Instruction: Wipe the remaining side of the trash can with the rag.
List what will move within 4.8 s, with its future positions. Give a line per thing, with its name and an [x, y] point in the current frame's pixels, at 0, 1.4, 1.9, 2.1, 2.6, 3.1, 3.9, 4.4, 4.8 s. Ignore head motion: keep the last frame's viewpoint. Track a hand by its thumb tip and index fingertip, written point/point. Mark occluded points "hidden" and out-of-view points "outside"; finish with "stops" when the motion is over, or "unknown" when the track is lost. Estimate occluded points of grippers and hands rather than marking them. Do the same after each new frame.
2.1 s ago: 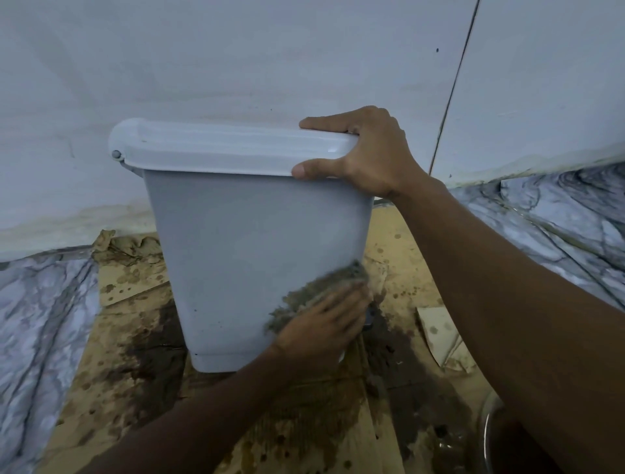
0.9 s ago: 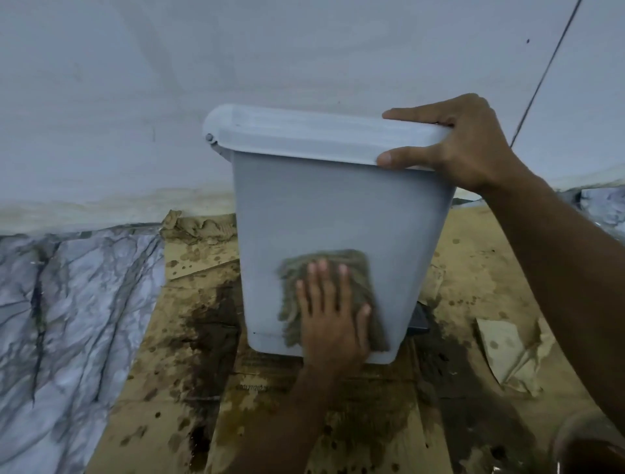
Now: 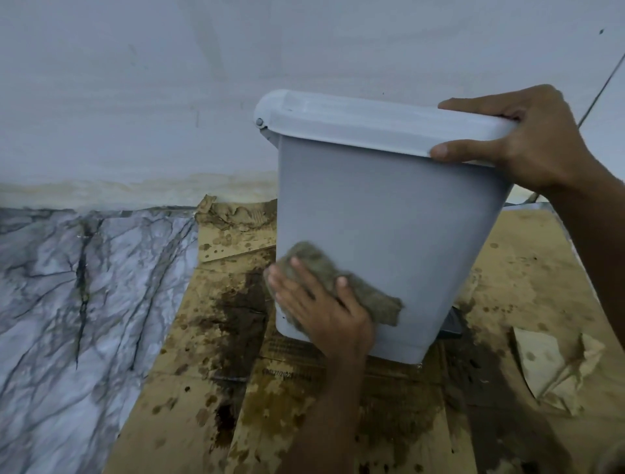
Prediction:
white pedal trash can: [379, 223] [382, 216] [384, 220] [384, 220] [384, 221] [384, 225] [392, 245] [395, 294] [446, 308]
gray-green rag: [330, 288] [376, 295] [348, 208] [413, 216] [368, 292] [334, 208] [388, 177] [360, 238] [389, 244]
left hand: [333, 273]/[288, 259] [404, 325]/[421, 289] [384, 190]/[342, 150] [465, 213]/[440, 162] [392, 323]/[414, 290] [355, 185]/[317, 151] [445, 114]/[423, 78] [412, 187]/[379, 130] [453, 189]/[405, 110]
right hand: [441, 139]/[444, 102] [445, 133]/[447, 105] [444, 128]/[445, 100] [446, 130]/[447, 105] [446, 132]/[447, 102] [449, 139]/[450, 104] [471, 162]/[463, 130] [454, 214]/[436, 155] [496, 257]/[502, 182]

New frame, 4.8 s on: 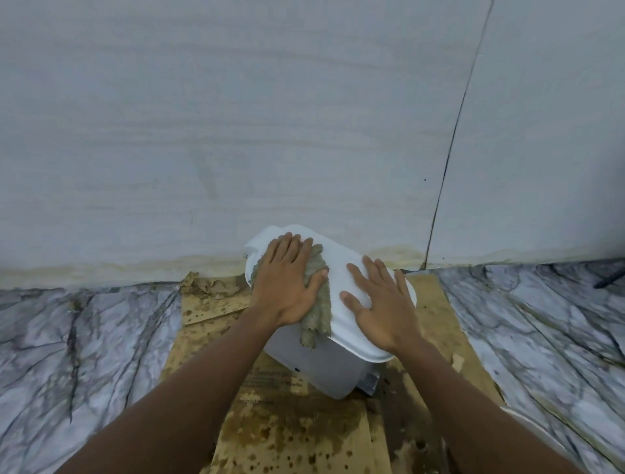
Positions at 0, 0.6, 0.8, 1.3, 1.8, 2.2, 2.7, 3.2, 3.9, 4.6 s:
white pedal trash can: [330, 315] [330, 300] [331, 300] [344, 302] [333, 294] [315, 302] [323, 305] [313, 294] [304, 278] [306, 274]
gray-green rag: [305, 288] [313, 267] [316, 264] [321, 280] [316, 252] [294, 257] [308, 308] [302, 283] [290, 249] [310, 266]
left hand: [324, 265]/[309, 235] [324, 245]/[315, 233] [327, 241]/[321, 232] [336, 257]/[324, 234] [329, 228]/[327, 227] [314, 238]/[308, 226] [325, 287]/[315, 255] [305, 252]/[306, 239] [294, 240]/[271, 214] [332, 271]/[328, 240]
right hand: [345, 291]/[350, 261] [349, 271]/[343, 247] [350, 269]/[346, 246] [345, 290]/[352, 258] [330, 255]/[343, 236] [310, 276]/[316, 248] [332, 281]/[328, 256] [324, 258]/[312, 248] [311, 214]/[305, 219] [304, 214]/[311, 201]

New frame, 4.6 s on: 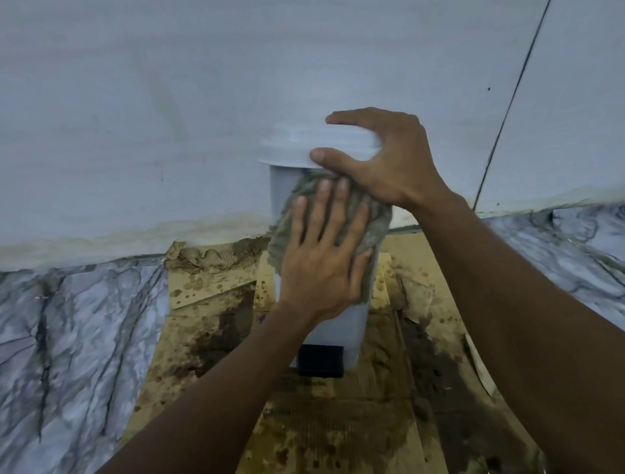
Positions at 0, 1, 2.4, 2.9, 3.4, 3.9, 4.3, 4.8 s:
gray-green rag: [330, 235] [330, 242] [305, 275] [285, 309] [285, 303] [319, 235] [299, 208] [287, 166]
left hand: [366, 240]/[360, 190] [359, 256]/[352, 206] [318, 271]/[277, 233] [286, 304]/[283, 282] [289, 298]/[283, 276] [339, 237]/[297, 194] [281, 196]/[250, 176] [283, 174]/[304, 150]
right hand: [315, 142]/[327, 119] [311, 145]/[327, 123] [323, 141]/[339, 120] [321, 143]/[338, 121] [322, 139]/[339, 121] [324, 141]/[340, 120] [317, 149]/[330, 128] [312, 231]/[349, 136]

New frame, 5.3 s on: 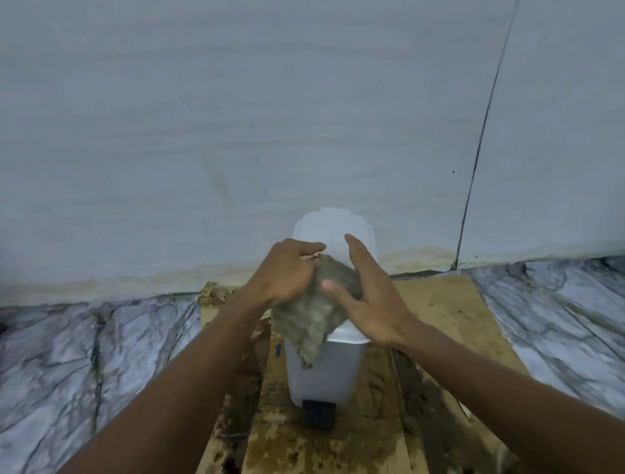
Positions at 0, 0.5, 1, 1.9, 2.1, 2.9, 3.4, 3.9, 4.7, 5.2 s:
white pedal trash can: [330, 308] [330, 308] [332, 310] [326, 295] [326, 288] [331, 282] stops
gray-green rag: [314, 306] [317, 304] [339, 322] [351, 281] [349, 265] [343, 322] [341, 341] [340, 358] [357, 292] [364, 283]
left hand: [314, 257]/[327, 245] [303, 257]/[311, 250] [316, 267]/[322, 251] [326, 266]/[320, 244] [328, 238]/[324, 226] [331, 209]/[326, 211] [332, 209]/[327, 212] [333, 206]/[327, 211] [332, 206]/[326, 209] [329, 221]/[322, 215]
right hand: [320, 282]/[347, 234] [289, 298]/[306, 258] [333, 327]/[333, 276] [350, 271]/[346, 246] [350, 259]/[354, 235] [335, 321]/[370, 299] unknown

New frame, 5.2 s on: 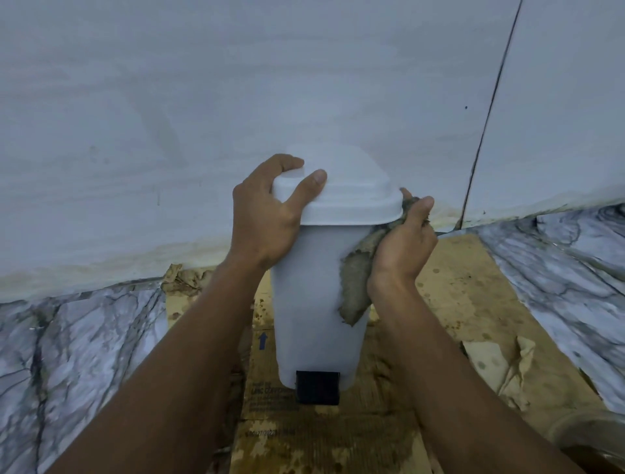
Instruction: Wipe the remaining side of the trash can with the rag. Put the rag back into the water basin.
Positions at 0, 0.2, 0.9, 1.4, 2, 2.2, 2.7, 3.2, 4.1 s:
white pedal trash can: [327, 266] [331, 268] [325, 300] [330, 298] stops
gray-green rag: [369, 259] [382, 250] [367, 241] [347, 273] [318, 232] [327, 229] [335, 263] [336, 323] [406, 470]
left hand: [316, 172]/[304, 165] [321, 179]/[306, 167] [315, 285]/[293, 223] [320, 275]/[289, 223] [286, 229]/[285, 206] [328, 216]/[313, 188] [334, 264]/[307, 209] [317, 288]/[314, 243] [395, 446]/[357, 425]
right hand: [428, 200]/[394, 191] [450, 192]/[410, 185] [285, 237]/[289, 220] [336, 253]/[331, 213] [324, 225]/[314, 193] [330, 215]/[320, 183] [348, 224]/[339, 195] [354, 291]/[315, 259] [432, 377]/[417, 358]

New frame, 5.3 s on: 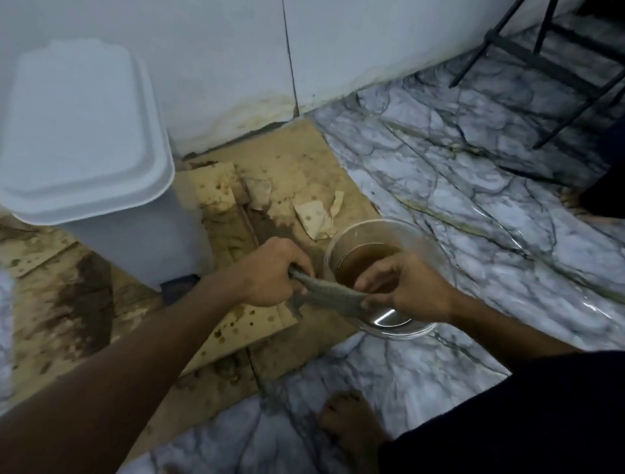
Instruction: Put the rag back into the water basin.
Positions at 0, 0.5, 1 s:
gray-green rag: [330, 296] [346, 340] [362, 308]
left hand: [304, 288]/[310, 286] [318, 330]/[329, 337] [345, 282]/[354, 285]
right hand: [364, 305]/[359, 291] [369, 375]/[367, 359] [387, 307]/[386, 302]

